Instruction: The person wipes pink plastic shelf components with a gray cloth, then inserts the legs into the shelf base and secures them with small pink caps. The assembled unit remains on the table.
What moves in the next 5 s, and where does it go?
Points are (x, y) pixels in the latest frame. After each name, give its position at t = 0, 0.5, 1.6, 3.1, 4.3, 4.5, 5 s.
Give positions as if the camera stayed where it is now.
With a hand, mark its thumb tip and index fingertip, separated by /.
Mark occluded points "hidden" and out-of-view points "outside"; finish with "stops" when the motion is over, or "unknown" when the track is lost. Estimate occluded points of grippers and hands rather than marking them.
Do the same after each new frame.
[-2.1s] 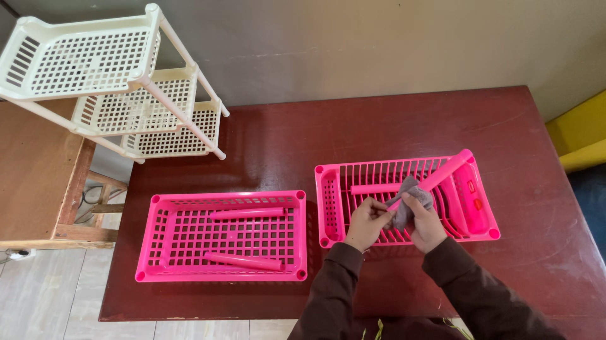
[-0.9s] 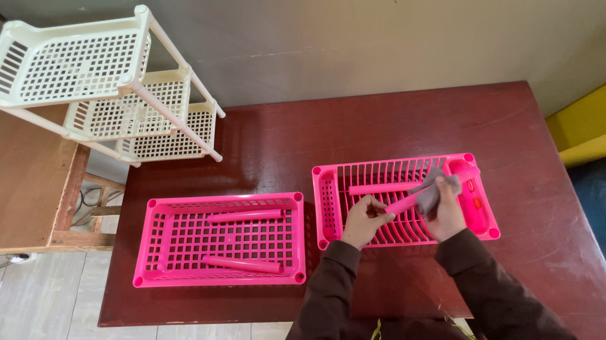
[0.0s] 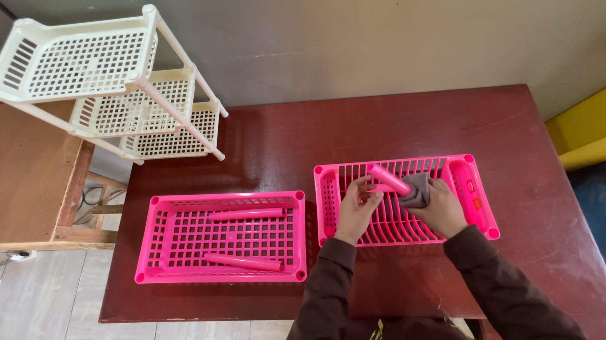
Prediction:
gray cloth: (416, 191) (429, 176) (405, 199) (437, 180) (413, 204) (451, 189) (443, 196)
pink plastic shelf leg: (401, 187) (398, 186) (427, 176) (426, 183) (424, 188) (425, 202) (420, 205)
left hand: (379, 196)/(371, 181) (365, 190)/(367, 183) (392, 208)/(394, 189) (401, 214)/(398, 193) (399, 225)/(392, 200) (394, 227)/(389, 205) (386, 231)/(382, 209)
right hand: (407, 207)/(417, 190) (431, 191)/(434, 174) (404, 201)/(403, 191) (432, 179)/(424, 175) (404, 208)/(404, 198) (445, 184)/(442, 180) (437, 190)/(435, 186)

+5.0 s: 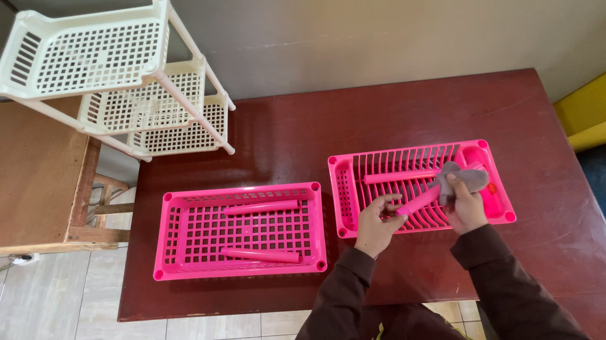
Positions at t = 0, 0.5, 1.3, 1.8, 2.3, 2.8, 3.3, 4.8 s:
gray cloth: (459, 181) (442, 187) (432, 196) (453, 189) (436, 188) (418, 196) (421, 205) (466, 187)
pink plastic shelf leg: (437, 191) (429, 192) (430, 191) (424, 195) (429, 186) (431, 186) (434, 195) (440, 195)
left hand: (405, 218)/(399, 197) (395, 217)/(388, 197) (396, 217)/(389, 197) (391, 212)/(387, 199) (397, 213)/(391, 199) (396, 214)/(392, 204) (401, 218)/(397, 212) (403, 219)/(393, 210)
right hand: (452, 175)/(450, 172) (435, 185)/(433, 182) (423, 196)/(422, 189) (446, 183)/(444, 180) (429, 183)/(428, 177) (414, 198)/(413, 189) (414, 204)/(413, 197) (459, 181)/(456, 176)

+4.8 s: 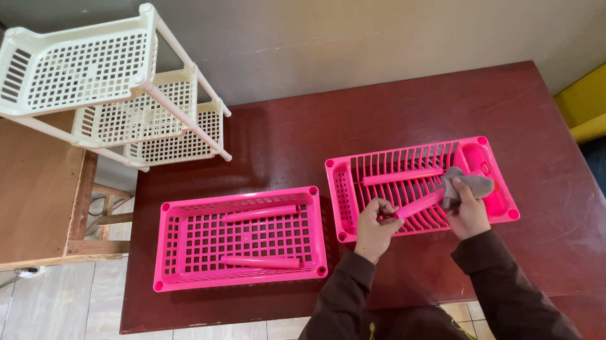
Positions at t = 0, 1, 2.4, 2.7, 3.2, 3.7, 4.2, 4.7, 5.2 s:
gray cloth: (465, 186) (430, 197) (464, 177) (421, 197) (428, 193) (466, 178) (472, 175) (453, 184) (430, 192)
pink plastic shelf leg: (438, 195) (435, 190) (432, 191) (438, 181) (430, 187) (435, 191) (436, 190) (436, 189) (435, 184)
left hand: (402, 221)/(392, 212) (397, 222)/(391, 207) (399, 217)/(387, 206) (404, 216)/(394, 203) (399, 209)/(390, 203) (395, 207)/(384, 205) (396, 209)/(382, 206) (403, 217)/(388, 208) (401, 217)/(388, 206)
right hand: (457, 181)/(455, 176) (421, 199)/(423, 191) (452, 173)/(452, 168) (410, 198)/(410, 192) (420, 194)/(419, 185) (455, 174)/(452, 170) (464, 170)/(464, 166) (445, 179)/(445, 174) (421, 193)/(421, 187)

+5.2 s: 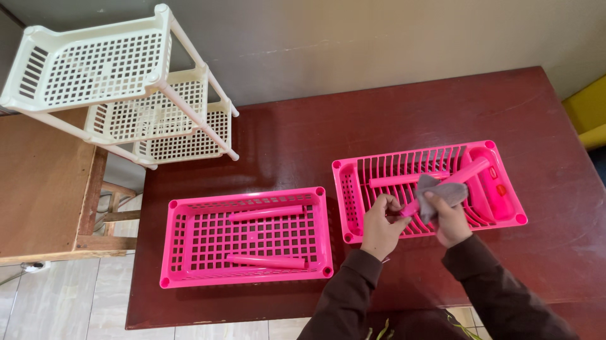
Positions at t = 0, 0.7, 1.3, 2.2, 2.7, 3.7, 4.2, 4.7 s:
gray cloth: (438, 195) (470, 183) (425, 197) (483, 182) (442, 195) (489, 176) (446, 181) (357, 216)
pink plastic shelf leg: (444, 187) (438, 192) (441, 182) (444, 195) (462, 186) (450, 196) (397, 199) (298, 221)
left hand: (409, 219)/(397, 207) (402, 215)/(391, 208) (407, 217)/(399, 204) (409, 218)/(398, 204) (417, 219)/(409, 206) (406, 215)/(391, 214) (353, 212)/(343, 209) (265, 219)/(263, 211)
right hand: (430, 196)/(429, 190) (464, 176)/(459, 172) (416, 200)/(418, 189) (475, 175)/(470, 172) (437, 196)/(437, 189) (487, 169)/(476, 167) (444, 187)/(441, 186) (364, 219)/(355, 212)

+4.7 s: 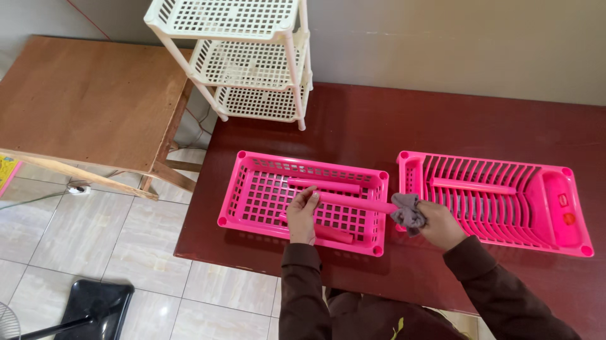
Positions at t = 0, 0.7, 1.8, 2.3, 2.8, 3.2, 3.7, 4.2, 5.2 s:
gray cloth: (408, 212) (431, 198) (517, 220) (509, 215) (518, 206) (550, 199) (564, 197) (554, 198) (498, 218)
pink plastic shelf leg: (352, 202) (323, 206) (332, 193) stops
pink plastic shelf leg: (472, 186) (472, 186) (474, 190) (481, 176) (539, 202) (534, 208) (523, 209) (525, 206) (530, 209)
left hand: (315, 195)/(314, 187) (293, 197)/(290, 190) (431, 190)/(432, 181) (440, 195)/(439, 185) (500, 229)/(493, 213) (494, 225)/(491, 217) (482, 222)/(481, 211) (486, 223)/(484, 211) (487, 228)/(477, 220)
right hand: (415, 217)/(407, 209) (432, 197)/(432, 189) (538, 219)/(516, 211) (533, 213)/(507, 207) (516, 205)/(509, 198) (548, 189)/(540, 199) (568, 189)/(557, 191) (556, 192)/(547, 192) (498, 219)/(491, 216)

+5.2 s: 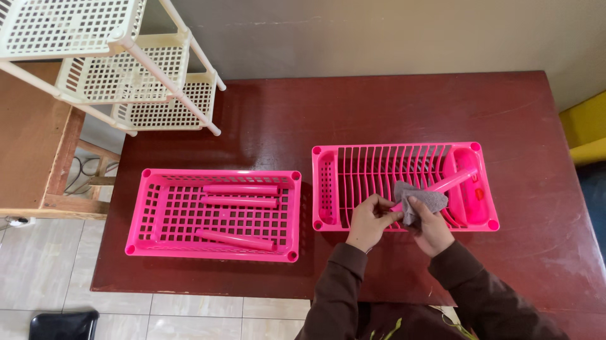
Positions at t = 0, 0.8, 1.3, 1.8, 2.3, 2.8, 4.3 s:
gray cloth: (418, 201) (468, 184) (450, 186) (431, 192) (461, 174) (459, 168) (428, 182)
pink plastic shelf leg: (435, 191) (429, 196) (434, 192) (439, 184) (431, 194) (428, 189) (439, 167)
right hand: (417, 202)/(411, 200) (468, 175)/(460, 176) (451, 178)/(441, 175) (440, 182)/(427, 183) (476, 170)/(455, 165) (466, 163)/(450, 160) (423, 178)/(417, 176)

